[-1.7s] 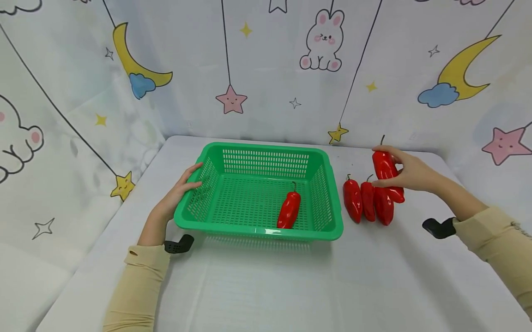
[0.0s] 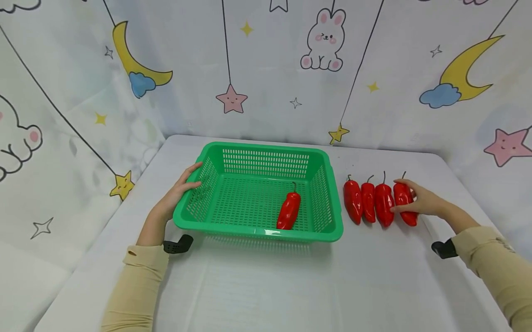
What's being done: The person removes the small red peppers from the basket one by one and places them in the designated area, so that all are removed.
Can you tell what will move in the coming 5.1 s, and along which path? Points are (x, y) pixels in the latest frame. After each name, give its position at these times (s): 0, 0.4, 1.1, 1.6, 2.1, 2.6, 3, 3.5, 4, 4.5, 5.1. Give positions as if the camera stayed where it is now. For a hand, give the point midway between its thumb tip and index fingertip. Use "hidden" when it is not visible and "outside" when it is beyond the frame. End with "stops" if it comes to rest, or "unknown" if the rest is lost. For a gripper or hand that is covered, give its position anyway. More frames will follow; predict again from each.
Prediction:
red pepper: (405, 203) (401, 206) (396, 207) (395, 207) (395, 198) stops
right hand: (396, 196) (394, 199) (388, 199) (389, 197) (402, 180) (401, 168) (386, 159) (357, 157) (333, 158) (313, 160) (293, 172)

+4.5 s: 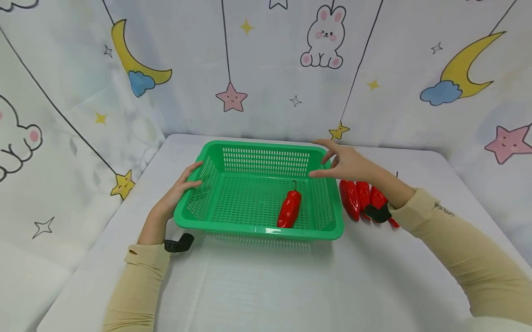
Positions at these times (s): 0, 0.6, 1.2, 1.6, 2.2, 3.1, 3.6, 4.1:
red pepper: (289, 209) (289, 209) (289, 209) (289, 209) (288, 210) (295, 209) (294, 202) (301, 195)
right hand: (313, 158) (293, 171) (286, 189) (284, 196) (281, 205) (286, 210) (284, 199) (291, 190)

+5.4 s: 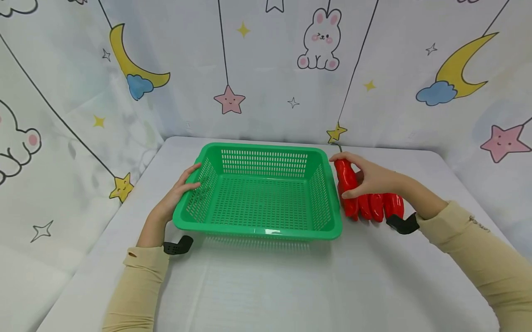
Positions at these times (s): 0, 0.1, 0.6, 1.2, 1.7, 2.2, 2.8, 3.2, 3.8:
red pepper: (347, 184) (352, 183) (376, 182) (401, 182) (417, 183) (419, 196) (412, 205) (409, 208) (408, 210)
right hand: (339, 179) (343, 179) (368, 177) (394, 177) (411, 177) (413, 188) (405, 198) (403, 202) (402, 204)

